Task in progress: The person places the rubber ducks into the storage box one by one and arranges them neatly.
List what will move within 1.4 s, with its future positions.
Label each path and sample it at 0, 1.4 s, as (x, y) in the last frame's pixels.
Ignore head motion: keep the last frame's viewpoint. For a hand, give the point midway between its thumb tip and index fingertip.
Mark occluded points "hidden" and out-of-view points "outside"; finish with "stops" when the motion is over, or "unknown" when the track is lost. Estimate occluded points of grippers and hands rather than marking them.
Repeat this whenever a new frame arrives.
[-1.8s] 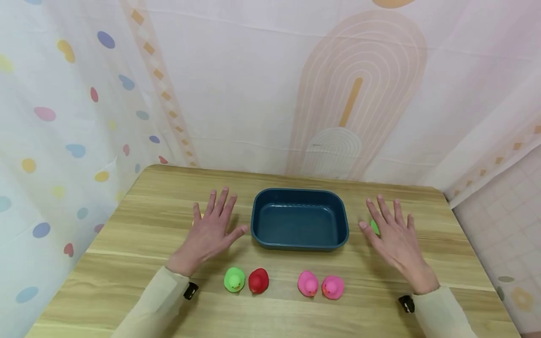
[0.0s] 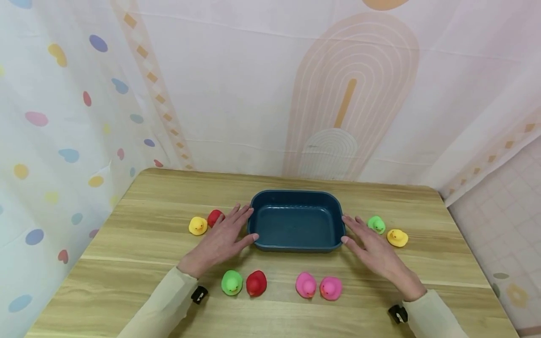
right hand: (329, 226) (364, 220)

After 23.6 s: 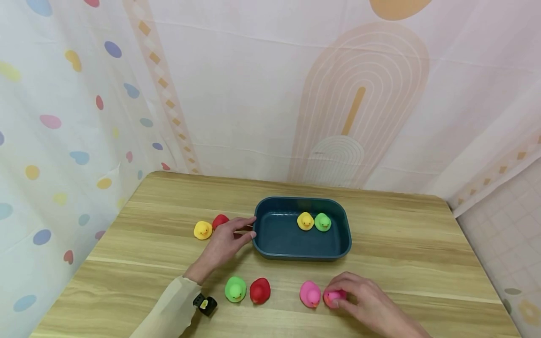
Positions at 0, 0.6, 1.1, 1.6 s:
pink rubber duck: (335, 298) (333, 283) (329, 267) (324, 250)
right hand: (312, 297) (314, 283) (313, 269) (311, 254)

